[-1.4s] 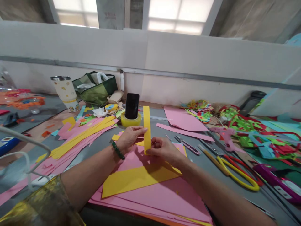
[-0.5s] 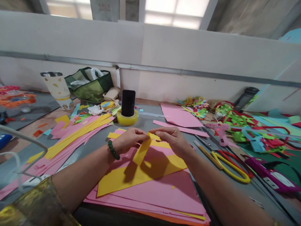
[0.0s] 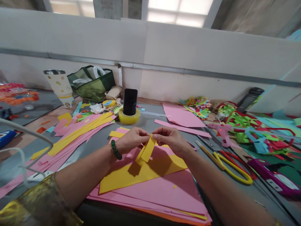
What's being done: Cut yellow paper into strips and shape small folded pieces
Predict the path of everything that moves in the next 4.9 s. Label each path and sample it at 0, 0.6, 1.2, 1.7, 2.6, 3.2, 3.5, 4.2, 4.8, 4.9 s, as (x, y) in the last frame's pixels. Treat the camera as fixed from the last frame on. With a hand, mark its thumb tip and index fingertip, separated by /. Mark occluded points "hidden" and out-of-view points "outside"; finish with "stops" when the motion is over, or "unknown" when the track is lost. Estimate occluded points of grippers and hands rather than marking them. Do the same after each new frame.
folded yellow paper strip: (148, 149) (149, 144) (152, 141) (154, 137) (155, 135) (154, 141) stops
left hand: (156, 141)/(154, 145) (156, 137)/(153, 145) (154, 138)/(153, 143) (154, 136)/(152, 144) (154, 137)/(154, 144) (155, 134)/(152, 134) (150, 131)/(150, 133) stops
right hand: (152, 135)/(153, 136) (155, 131)/(156, 133) (154, 133)/(156, 129) (155, 131)/(156, 127) (158, 126)/(158, 130) (152, 134)/(154, 138) (151, 132)/(149, 138) (152, 133)/(151, 141) stops

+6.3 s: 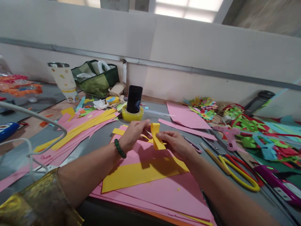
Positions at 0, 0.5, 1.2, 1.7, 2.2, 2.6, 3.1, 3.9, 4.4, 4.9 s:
folded yellow paper strip: (157, 137) (155, 134) (160, 135) (161, 130) (161, 128) (162, 129) stops
left hand: (154, 123)/(155, 131) (157, 134)/(153, 142) (158, 138)/(156, 145) (162, 135)/(159, 134) (156, 129)/(156, 122) (159, 130)/(156, 123) (158, 128)/(156, 121) (156, 124)/(154, 116) (160, 127)/(155, 117) (158, 126)/(154, 116)
right hand: (156, 134)/(158, 141) (158, 134)/(163, 130) (163, 131)/(164, 127) (171, 124)/(173, 120) (169, 127)/(171, 120) stops

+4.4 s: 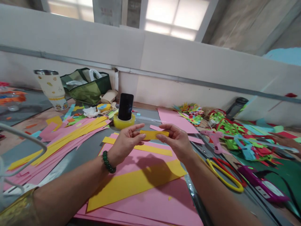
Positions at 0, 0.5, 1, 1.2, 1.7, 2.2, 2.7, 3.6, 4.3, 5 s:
folded yellow paper strip: (153, 135) (153, 135) (153, 135) (152, 135) (152, 134) (151, 133) (152, 135) (148, 148) (148, 145) (147, 144)
utility knife: hidden hidden hidden hidden hidden hidden hidden (194, 179) (204, 186) (177, 170)
left hand: (149, 134)/(145, 124) (147, 133)/(144, 123) (146, 132)/(145, 124) (146, 131)/(147, 128) (146, 131)/(145, 123) (145, 130)/(142, 117) (146, 132)/(141, 121) (152, 150)/(148, 161) (149, 147)/(149, 156) (146, 145)/(151, 151)
right hand: (157, 136)/(159, 128) (157, 135)/(159, 128) (157, 136)/(159, 130) (157, 136)/(159, 132) (157, 135)/(160, 131) (160, 134)/(164, 134) (161, 133)/(165, 136) (159, 135)/(160, 138) (209, 188)/(208, 189) (176, 174)/(174, 182)

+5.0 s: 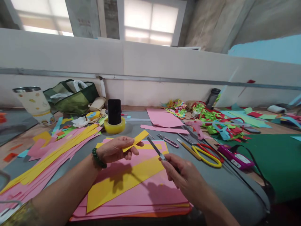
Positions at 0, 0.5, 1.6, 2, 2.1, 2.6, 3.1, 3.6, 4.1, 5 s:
folded yellow paper strip: (136, 141) (137, 141) (138, 142) (138, 142) (138, 143) (139, 144) (143, 152) (138, 142) (137, 144) (132, 140)
utility knife: (161, 156) (161, 157) (161, 157) (162, 158) (162, 158) (162, 157) (158, 152) (179, 155) (180, 156) (182, 158)
left hand: (135, 141)/(141, 146) (136, 141)/(140, 147) (137, 143)/(142, 149) (138, 143)/(142, 149) (138, 143)/(141, 149) (139, 146)/(144, 151) (144, 152)/(146, 161) (140, 143)/(142, 150) (140, 145)/(142, 152) (136, 136)/(136, 140)
right hand: (162, 160)/(162, 168) (162, 161)/(164, 171) (162, 163)/(164, 172) (162, 163)/(165, 174) (162, 163)/(165, 174) (161, 162)/(163, 172) (159, 157)/(157, 165) (179, 156)/(181, 163) (144, 138)/(142, 131) (183, 160)/(187, 159)

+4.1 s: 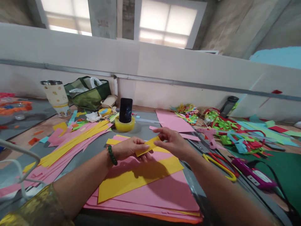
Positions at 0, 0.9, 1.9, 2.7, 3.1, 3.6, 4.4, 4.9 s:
folded yellow paper strip: (148, 146) (144, 140) (144, 144) (144, 144) (144, 144) (146, 147) (147, 153) (146, 148)
utility knife: (190, 164) (192, 166) (179, 163) (178, 162) (178, 163) (178, 164) (171, 160) (192, 163)
left hand: (152, 146)/(152, 154) (149, 137)/(148, 141) (150, 139)/(153, 146) (150, 141)/(153, 148) (150, 139)/(153, 146) (152, 144)/(153, 152) (154, 150)/(155, 159) (153, 144)/(154, 151)
right hand: (156, 141)/(154, 133) (194, 168)/(197, 168) (184, 173)/(175, 160) (184, 172)/(176, 159) (183, 172)/(175, 160) (180, 170)/(174, 157) (177, 169)/(170, 156) (193, 165)/(191, 161)

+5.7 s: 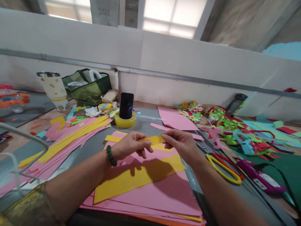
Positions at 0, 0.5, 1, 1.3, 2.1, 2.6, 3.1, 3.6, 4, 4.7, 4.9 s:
folded yellow paper strip: (153, 141) (155, 134) (155, 136) (155, 136) (146, 151) (153, 148) (153, 146) (153, 149) stops
left hand: (155, 143)/(151, 148) (152, 133)/(151, 136) (150, 132)/(147, 138) (150, 132)/(146, 138) (149, 138)/(153, 159) (154, 145)/(152, 158) (157, 147)/(151, 155) (157, 147)/(155, 159) (157, 150)/(155, 159) (155, 151)/(152, 162) (155, 152)/(152, 160)
right hand: (161, 136)/(162, 138) (165, 132)/(165, 134) (164, 134)/(164, 136) (162, 137)/(163, 137) (159, 146)/(157, 146) (156, 146)/(153, 144) (157, 143)/(156, 143) (155, 147)/(152, 147) (156, 146)/(154, 146) (154, 147)/(154, 151) (156, 146)/(156, 150)

